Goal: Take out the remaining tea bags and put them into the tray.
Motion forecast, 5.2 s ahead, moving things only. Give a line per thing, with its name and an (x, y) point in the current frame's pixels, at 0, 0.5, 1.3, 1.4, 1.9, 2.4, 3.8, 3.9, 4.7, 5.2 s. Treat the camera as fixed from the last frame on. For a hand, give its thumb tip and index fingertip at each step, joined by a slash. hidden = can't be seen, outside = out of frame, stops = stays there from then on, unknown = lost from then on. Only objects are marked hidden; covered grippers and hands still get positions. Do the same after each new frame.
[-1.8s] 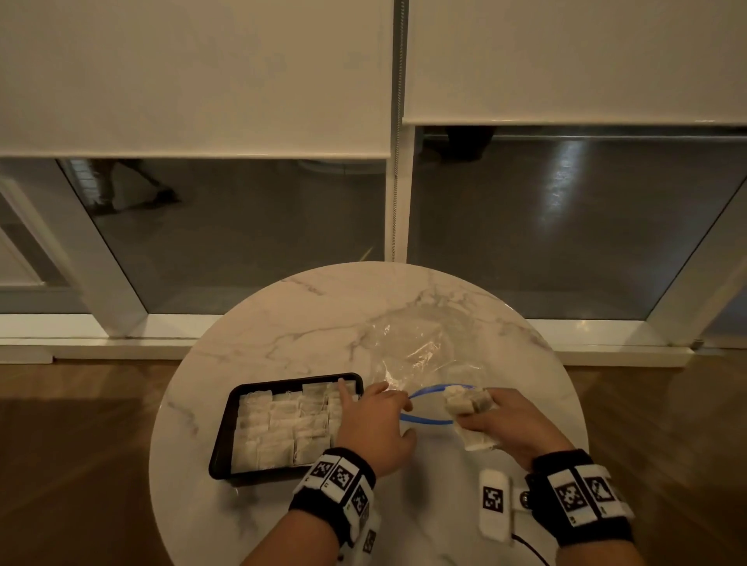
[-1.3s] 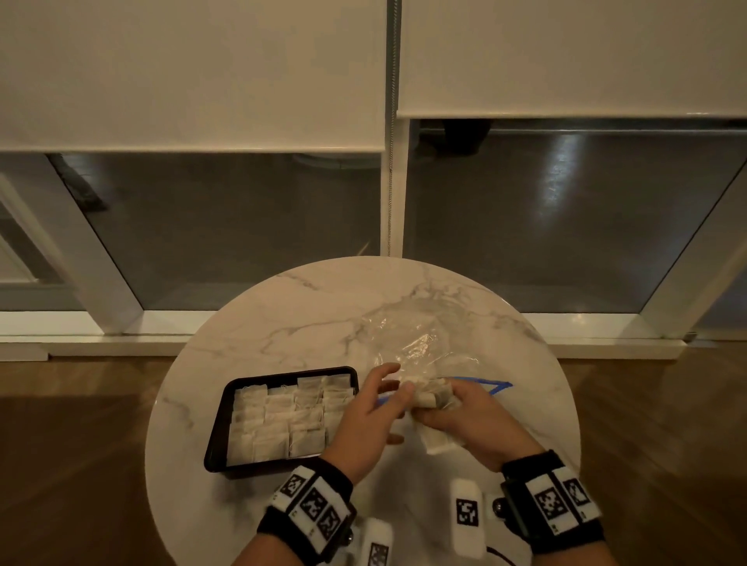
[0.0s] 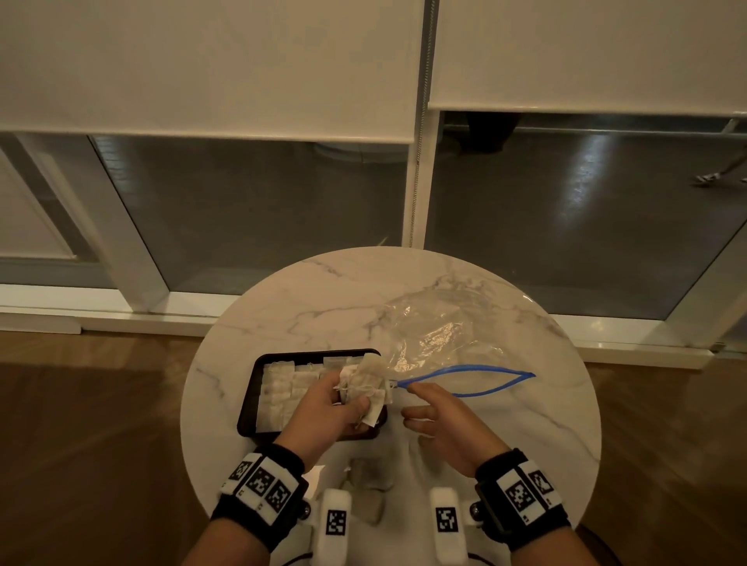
clear plastic bag with blue zipper: (446, 334) (433, 337) (472, 338) (476, 343) (476, 343) (476, 343) (467, 337) stops
bunch of white tea bags: (364, 385) (348, 382) (369, 394) (374, 399) (392, 424) (381, 452) stops
white tea bag: hidden hidden hidden (466, 349) (466, 349) (466, 349) hidden hidden hidden (491, 400)
left hand: (367, 402)/(366, 377) (349, 398)/(348, 372) (371, 407)/(371, 383) (375, 405)/(375, 389) (386, 416)/(391, 415) (422, 411)/(418, 398) (423, 385)/(464, 357) (424, 386)/(465, 358) (426, 384)/(465, 365) (440, 407)/(445, 399)
right hand: (411, 384)/(404, 386) (409, 326)/(421, 303) (435, 332)/(433, 333) (406, 359)/(401, 360) (406, 394)/(399, 399) (479, 384)/(478, 389) (450, 375)/(449, 364) (450, 375)/(450, 364) (455, 375)/(453, 377) (489, 398)/(496, 413)

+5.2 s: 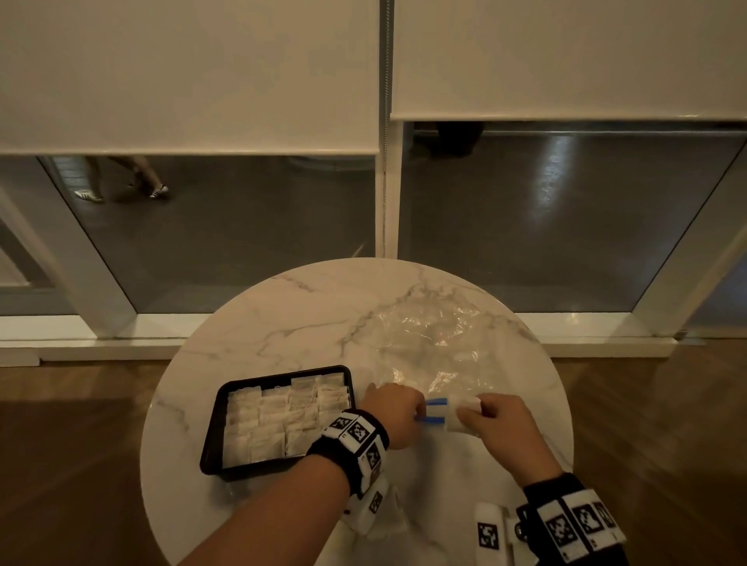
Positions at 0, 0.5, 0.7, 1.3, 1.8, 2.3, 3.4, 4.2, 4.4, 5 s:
white tea bag: (462, 414) (361, 411) (338, 420) (333, 423) (332, 432) hidden hidden hidden hidden hidden
white tea bag: (384, 514) (384, 514) (384, 514) (384, 514) (384, 514) (384, 514) (392, 512) (362, 425) (353, 422) (239, 442)
left hand: (414, 423)/(419, 414) (356, 410)/(358, 414) (333, 414)/(332, 412) (312, 441)/(300, 473) (307, 445)/(303, 467) (332, 435)/(331, 452) (353, 461)/(341, 434) (352, 435)/(355, 432) (338, 415)/(346, 415) (239, 424)/(236, 414)
right hand: (461, 412)/(469, 426) (366, 418)/(361, 416) (346, 414)/(342, 414) (339, 415)/(335, 416) (341, 402)/(336, 388) (385, 440)/(389, 428) (397, 510)/(393, 486) (374, 428)/(377, 424) (352, 433)/(360, 438) (335, 426)/(335, 410)

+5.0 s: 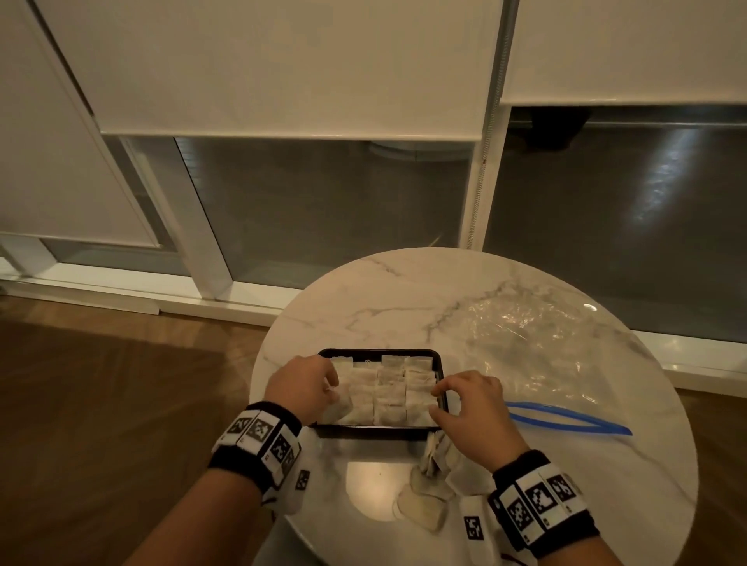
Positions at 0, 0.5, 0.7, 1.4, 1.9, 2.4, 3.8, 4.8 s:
white tea bag: (468, 478) (468, 478) hidden hidden hidden hidden (472, 483) (448, 403)
left hand: (338, 387)/(336, 378) (333, 397)/(335, 394) (331, 388)/(331, 391) (380, 415)/(370, 429) (377, 413)/(368, 437) (376, 422)/(368, 423) (431, 430)/(430, 430) (435, 402)/(437, 404)
right hand: (429, 406)/(429, 391) (438, 410)/(429, 392) (432, 406)/(421, 393) (402, 421)/(400, 434) (382, 415)/(394, 445) (383, 410)/(393, 434) (471, 475)/(477, 466) (462, 401)/(466, 401)

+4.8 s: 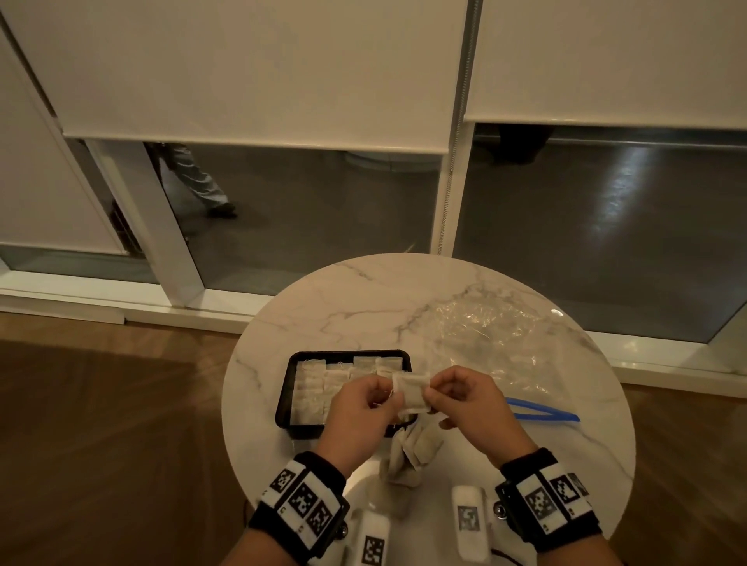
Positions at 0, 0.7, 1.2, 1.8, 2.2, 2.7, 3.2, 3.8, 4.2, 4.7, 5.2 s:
bunch of white tea bags: (412, 452) (412, 452) (412, 452) (412, 452) (412, 452) (412, 452) (414, 450) (411, 453) (416, 471) stops
white tea bag: (411, 392) (358, 391) (365, 408) hidden hidden hidden hidden hidden hidden hidden hidden
white tea bag: hidden hidden hidden hidden hidden (423, 441) (429, 437) (429, 443) (440, 429) (420, 396) (410, 398)
white tea bag: hidden hidden hidden hidden hidden hidden hidden hidden (433, 436) (415, 408) (414, 421)
left hand: (401, 393)/(403, 395) (341, 376)/(352, 375) (359, 403)/(362, 393) (380, 428)/(375, 416) (379, 428)/(364, 424) (379, 408)/(379, 404) (404, 450)/(381, 463) (405, 459)/(396, 456) (413, 454)/(408, 448) (421, 411)/(415, 425) (411, 418)/(410, 409)
right hand: (426, 392)/(430, 392) (407, 410)/(402, 407) (411, 410)/(404, 405) (405, 416)/(401, 414) (406, 414)/(403, 410) (426, 395)/(422, 390) (418, 449)/(421, 414) (422, 444)/(434, 451) (442, 425)/(449, 444) (426, 394)/(426, 406) (421, 386)/(415, 395)

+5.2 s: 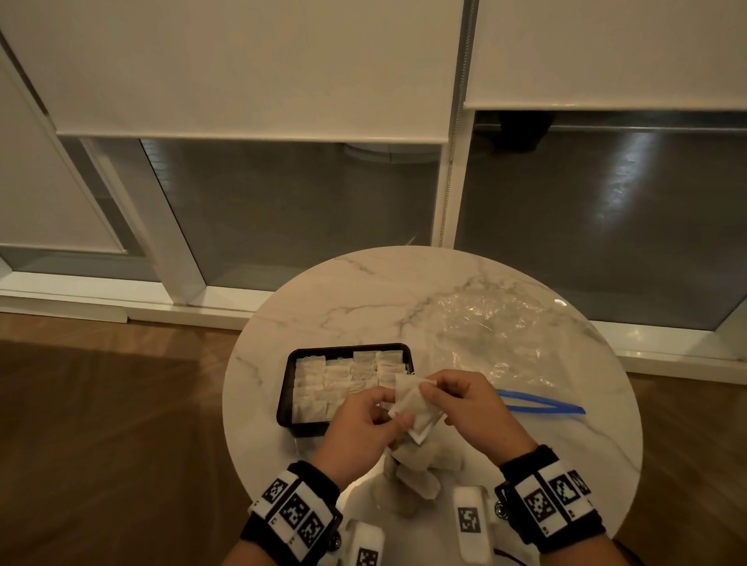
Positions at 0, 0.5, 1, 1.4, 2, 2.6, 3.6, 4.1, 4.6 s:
white tea bag: (412, 394) (422, 395) (398, 386) (389, 398) (389, 402) (388, 403) hidden hidden hidden
white tea bag: (417, 418) (372, 396) (304, 385) (305, 384) (306, 384) (338, 377) (391, 394) (421, 384) (380, 376)
left hand: (413, 414)/(412, 405) (366, 396)/(370, 393) (300, 386)/(303, 383) (303, 386)/(306, 384) (303, 386)/(305, 384) (336, 382)/(338, 375) (387, 398)/(390, 387) (376, 397)/(378, 388) (368, 384)/(374, 387)
right hand: (423, 382)/(417, 391) (434, 390)/(428, 386) (408, 381)/(401, 373) (403, 389)/(391, 388) (408, 394)/(398, 390) (402, 375)/(395, 369) (409, 385)/(407, 392) (437, 375)/(434, 381) (395, 385)/(395, 381)

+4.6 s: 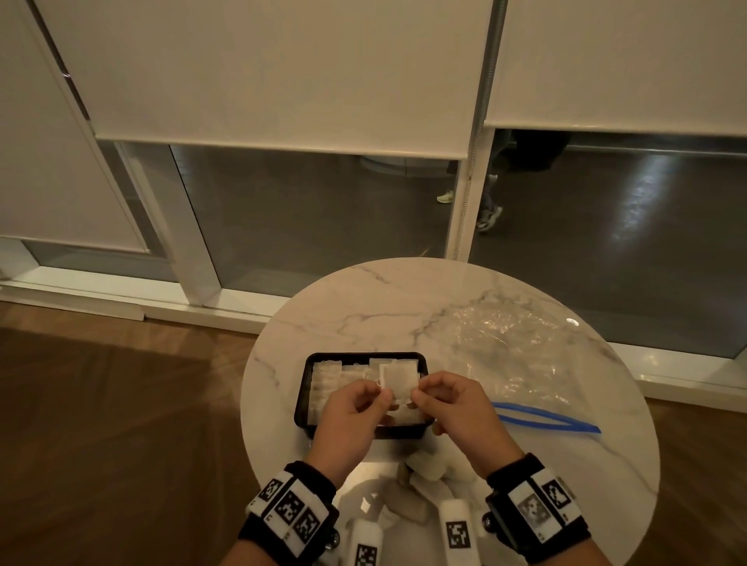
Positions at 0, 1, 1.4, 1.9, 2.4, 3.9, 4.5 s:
white tea bag: (399, 382) (348, 411) (350, 411) hidden hidden hidden hidden
left hand: (387, 389)/(393, 392) (334, 404)/(345, 402) (331, 402)/(347, 393) (366, 410)/(354, 435) (368, 412)/(358, 433) (372, 398)/(370, 403) (434, 465)/(437, 457)
right hand: (414, 391)/(413, 387) (399, 426)/(393, 429) (401, 426)/(391, 426) (400, 427)/(391, 427) (400, 427)/(390, 423) (424, 398)/(419, 389) (456, 464)/(455, 436)

